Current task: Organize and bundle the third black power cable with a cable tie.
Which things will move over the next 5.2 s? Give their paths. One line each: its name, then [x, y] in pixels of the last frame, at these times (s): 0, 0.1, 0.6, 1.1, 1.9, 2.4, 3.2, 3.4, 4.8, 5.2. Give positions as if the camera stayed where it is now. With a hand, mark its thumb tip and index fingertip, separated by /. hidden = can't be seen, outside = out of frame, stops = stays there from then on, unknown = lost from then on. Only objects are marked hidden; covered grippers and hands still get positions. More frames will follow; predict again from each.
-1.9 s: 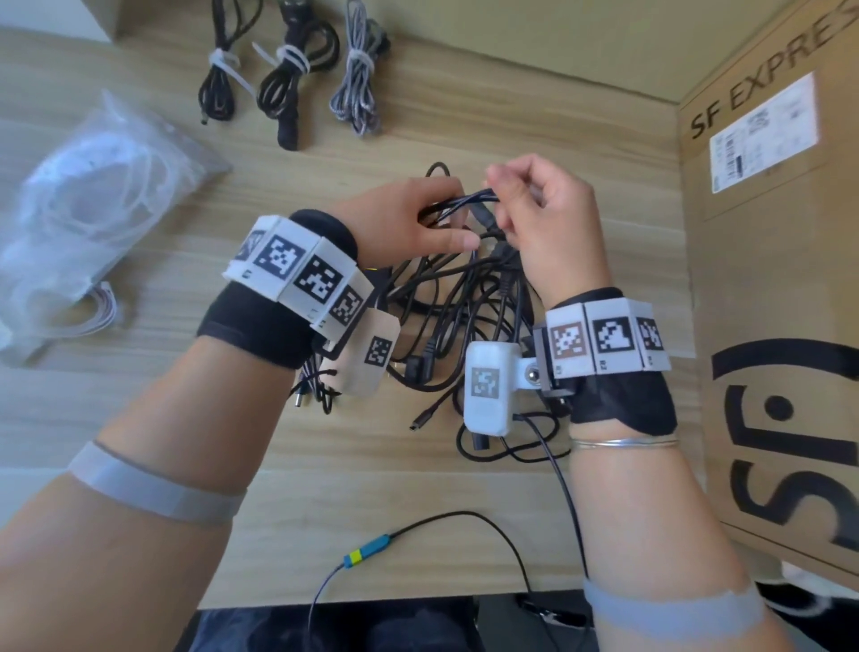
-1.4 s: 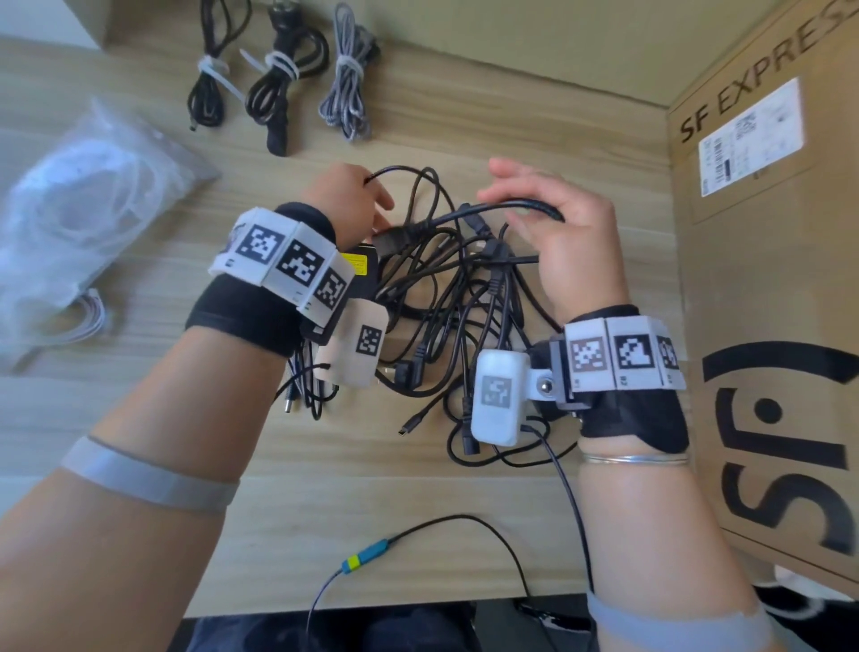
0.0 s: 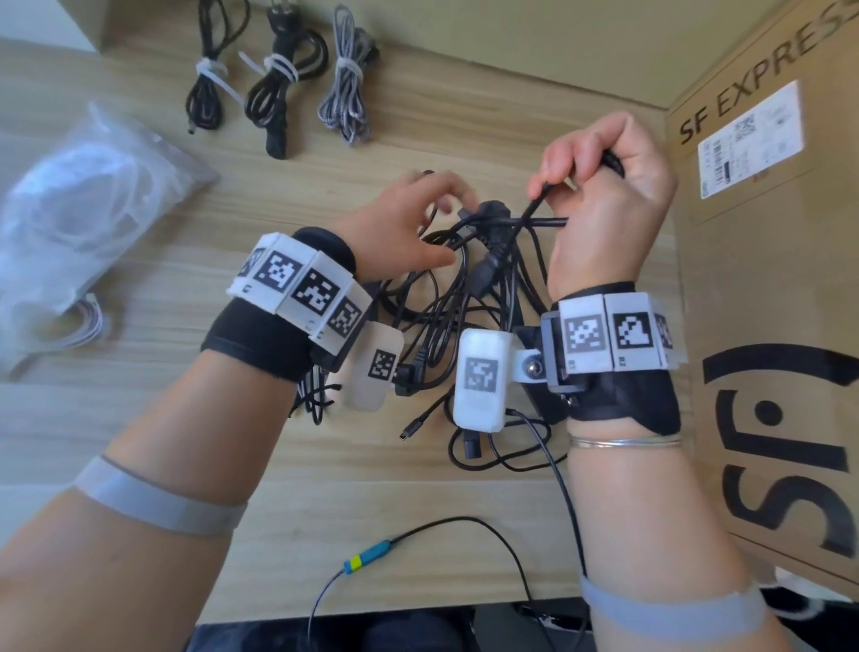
thick black power cable: [537, 204] [514, 192] [439, 188] [399, 169] [412, 154] [441, 158] [471, 205] [456, 178] [335, 102] [321, 141]
left hand: [458, 256]/[476, 213] [504, 260]/[522, 195] [445, 157]/[461, 180] [415, 126]/[423, 148] [438, 130]/[428, 93] [458, 198]/[460, 139] [480, 249]/[472, 227] [474, 219]/[474, 194] [371, 51]/[341, 73] [353, 99]/[330, 99]
right hand: [558, 193]/[577, 164] [537, 182]/[552, 160] [442, 241]/[467, 171] [495, 206]/[489, 189] [423, 213]/[439, 175] [455, 203]/[458, 183] [480, 199]/[470, 149] [469, 159]/[475, 91] [336, 239]/[339, 249] [402, 214]/[371, 191]

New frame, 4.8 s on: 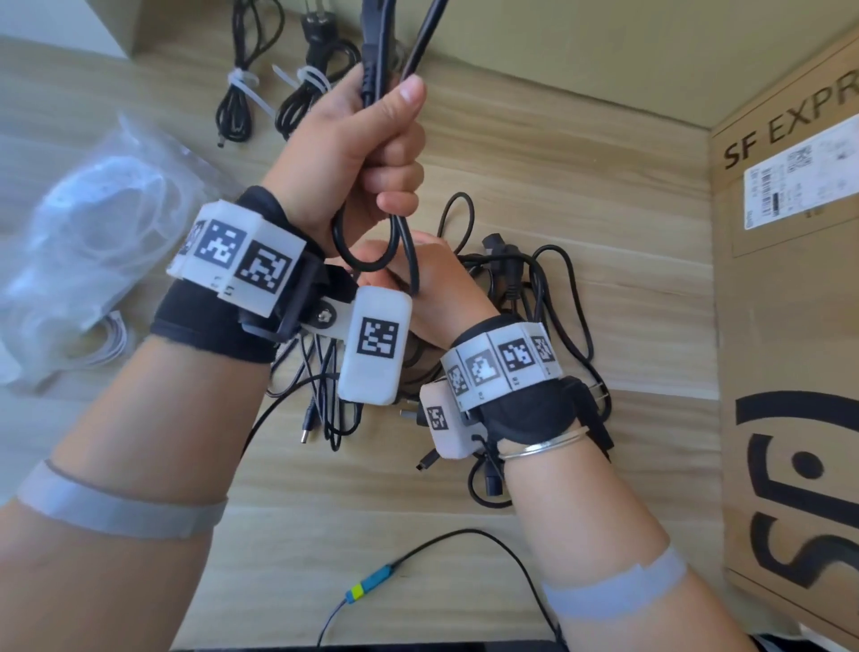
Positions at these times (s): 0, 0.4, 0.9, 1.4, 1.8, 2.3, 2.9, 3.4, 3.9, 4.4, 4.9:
thick black power cable: [378, 134] [361, 172] [367, 217] [388, 232] [390, 235] [388, 258] [215, 274] [59, 284] [63, 290] [92, 294] [156, 279]
white cable tie: [118, 339] [118, 339] [118, 339] [118, 339] [118, 339] [118, 339] hidden hidden [121, 332] [177, 339] [197, 369]
left hand: [423, 88]/[391, 113] [397, 133]/[376, 135] [408, 195]/[394, 210] [435, 198]/[426, 267] [413, 232]/[411, 255] [417, 275]/[375, 313] [240, 266]/[224, 303] [84, 268]/[70, 305] [87, 279]/[67, 310] [116, 280]/[108, 313] [177, 268]/[173, 309]
right hand: [368, 268]/[369, 276] [436, 244]/[409, 224] [431, 242]/[426, 268] [412, 241]/[442, 255] [443, 201]/[446, 244] [349, 232]/[402, 190] [253, 188]/[276, 157] [137, 314]/[116, 322] [133, 286]/[131, 302] [184, 273]/[197, 289] [204, 301]/[212, 311]

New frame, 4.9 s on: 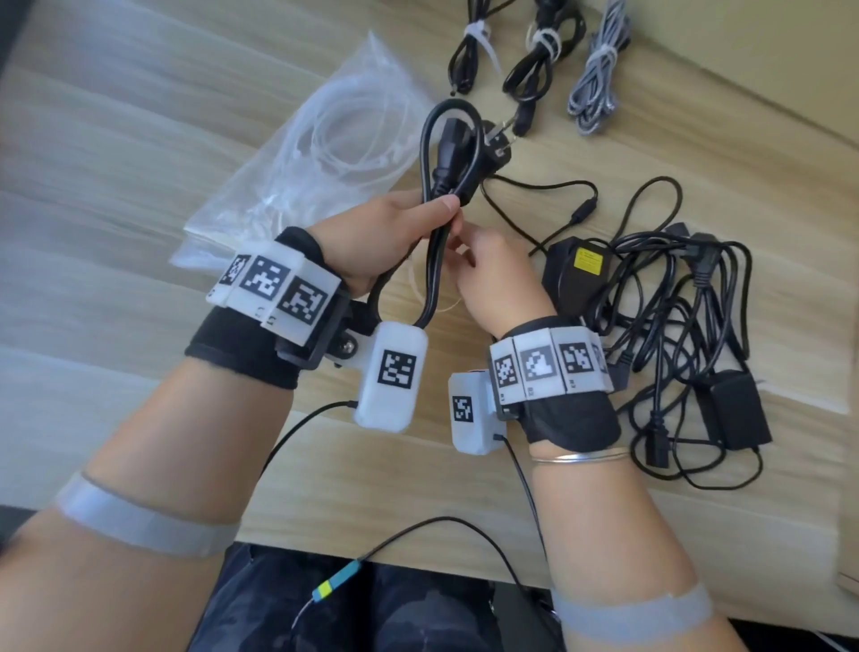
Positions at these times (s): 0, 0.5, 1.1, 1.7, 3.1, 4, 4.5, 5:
thick black power cable: [440, 208] [440, 238] [440, 255] [445, 264] [452, 257] [457, 253] [465, 257] [481, 203]
white cable tie: [427, 302] [459, 254] [459, 239] [464, 229] [459, 231] [451, 224] [462, 240] [493, 197]
left hand: [455, 202]/[455, 240] [438, 242]/[423, 245] [417, 226]/[475, 149] [454, 223]/[444, 251] [471, 253]/[465, 237] [446, 246]/[451, 247] [456, 255]/[455, 249] [488, 203]/[473, 193]
right hand: [441, 239]/[440, 251] [473, 211]/[470, 211] [470, 218]/[465, 225] [469, 234]/[463, 235] [464, 225]/[469, 256] [445, 229]/[473, 268] [463, 245]/[506, 275] [512, 203]/[508, 237]

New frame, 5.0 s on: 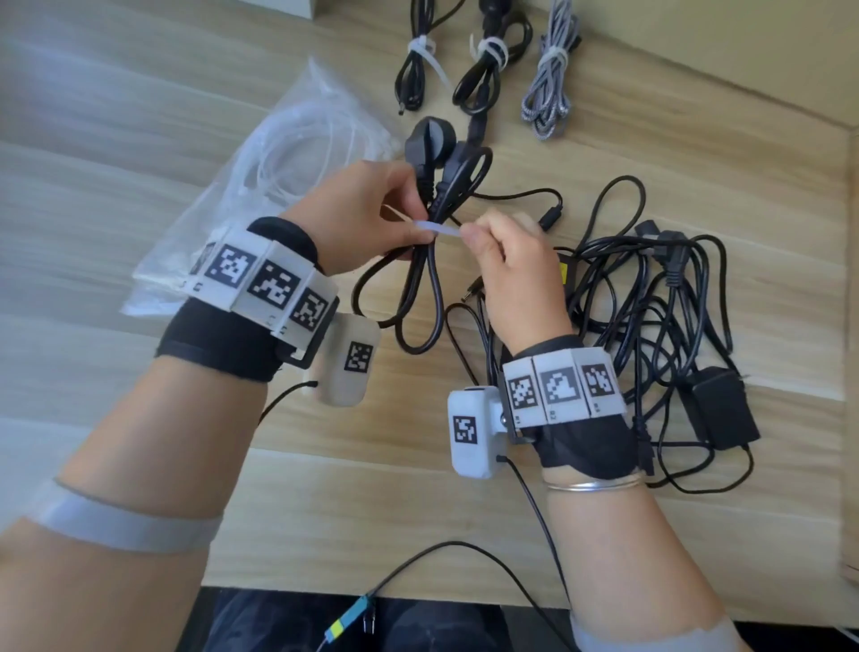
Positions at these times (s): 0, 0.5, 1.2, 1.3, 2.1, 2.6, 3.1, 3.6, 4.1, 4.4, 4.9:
thick black power cable: [429, 229] [462, 211] [505, 213] [508, 214] [504, 227] [501, 243] [504, 243] [506, 242] [502, 239] [519, 236] [511, 244]
white cable tie: [432, 227] [460, 213] [506, 216] [509, 215] [508, 227] [506, 245] [506, 245] [508, 244] [507, 239] [525, 235] [516, 244]
left hand: [435, 228]/[416, 222] [458, 219]/[452, 210] [469, 201]/[491, 224] [468, 192]/[493, 218] [499, 205]/[495, 232] [492, 216]/[484, 228] [498, 220]/[488, 225] [501, 223]/[493, 227] [486, 199]/[488, 199] [495, 202]/[514, 225] [491, 223]/[496, 236]
right hand: [463, 225]/[462, 259] [454, 232]/[440, 232] [503, 235]/[486, 222] [505, 232]/[486, 219] [502, 248]/[487, 237] [507, 262]/[493, 219] [507, 260]/[503, 215] [510, 260]/[502, 218] [507, 256]/[496, 229] [520, 259]/[503, 235] [519, 264]/[514, 218]

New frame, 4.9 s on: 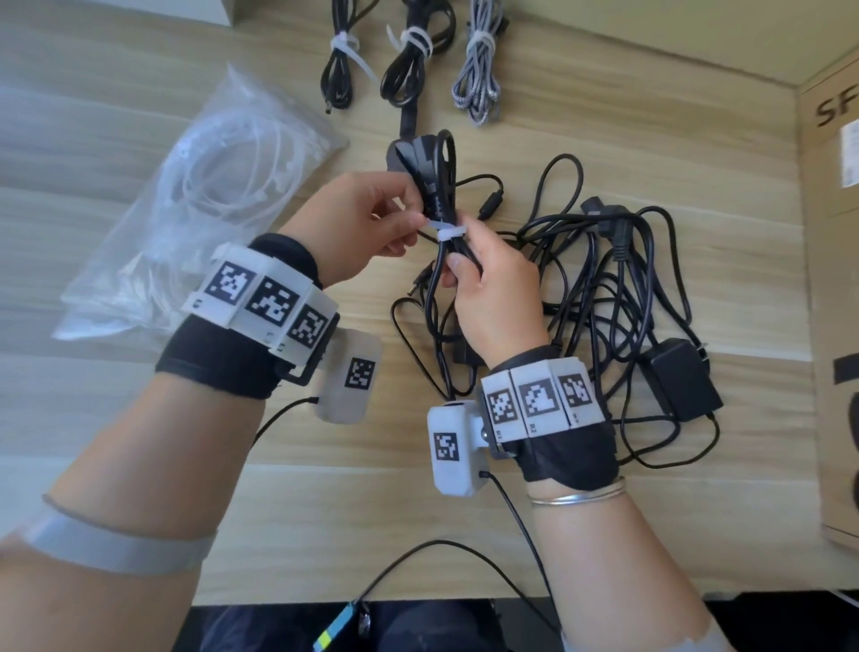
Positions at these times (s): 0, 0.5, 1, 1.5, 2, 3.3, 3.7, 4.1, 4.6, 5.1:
thick black power cable: [446, 233] [446, 239] [446, 239] [451, 230] [459, 218] [572, 120] [594, 80] [559, 61] [544, 70] [550, 75]
white cable tie: [447, 231] [448, 239] [448, 241] [454, 231] [467, 222] [581, 116] [601, 77] [566, 58] [551, 69] [557, 77]
left hand: [418, 212]/[419, 224] [424, 218]/[416, 231] [437, 223]/[434, 223] [438, 214]/[432, 205] [462, 211]/[459, 235] [580, 115]/[587, 107] [594, 100]/[591, 59] [550, 89]/[556, 41] [537, 86]/[543, 42] [543, 83]/[554, 67]
right hand: [455, 252]/[447, 206] [456, 257]/[448, 211] [459, 260]/[449, 209] [459, 252]/[452, 208] [468, 234]/[467, 193] [595, 127]/[581, 137] [612, 89]/[598, 94] [574, 80]/[554, 72] [547, 116]/[520, 105] [561, 107]/[538, 96]

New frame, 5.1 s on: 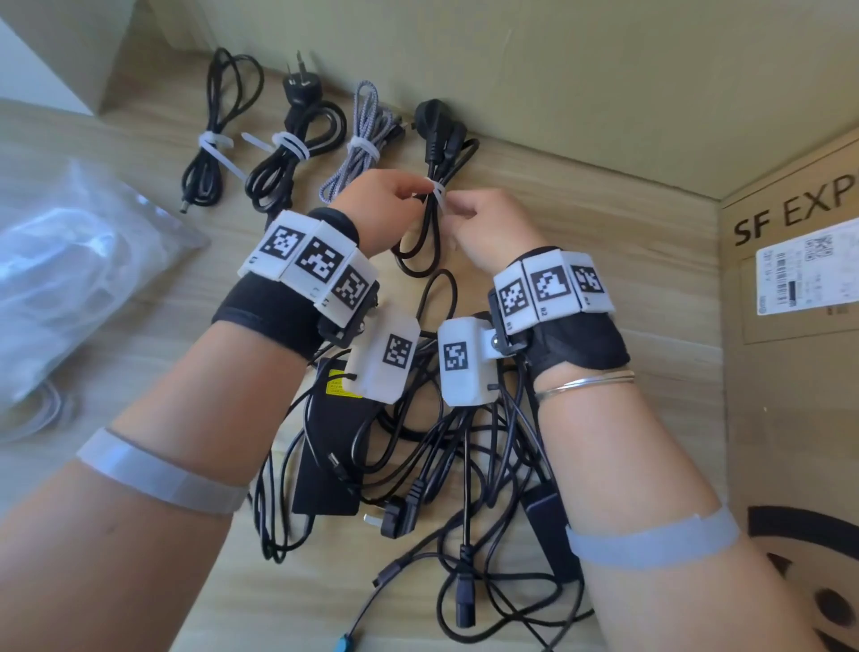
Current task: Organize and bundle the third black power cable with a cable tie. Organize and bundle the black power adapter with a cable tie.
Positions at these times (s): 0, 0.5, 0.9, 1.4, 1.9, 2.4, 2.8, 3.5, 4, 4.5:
black power adapter with thin cord: [550, 528] hidden hidden hidden [402, 428] [408, 401] [530, 343] [450, 326] [470, 263] [504, 315]
left hand: [413, 199]/[435, 179] [397, 221]/[426, 209] [372, 295]/[405, 287] [349, 343]/[375, 340] [346, 340]/[374, 338] [393, 362]/[412, 370] [427, 441]/[455, 408] [360, 280]/[349, 323] [352, 218]/[345, 261] [482, 416]/[472, 428]
right hand: [441, 220]/[424, 203] [423, 263]/[411, 250] [410, 340]/[400, 324] [384, 425]/[372, 419] [361, 474]/[375, 474] [397, 424]/[402, 433] [570, 324]/[576, 328] [470, 359]/[447, 303] [463, 359]/[454, 395] [515, 290]/[489, 349]

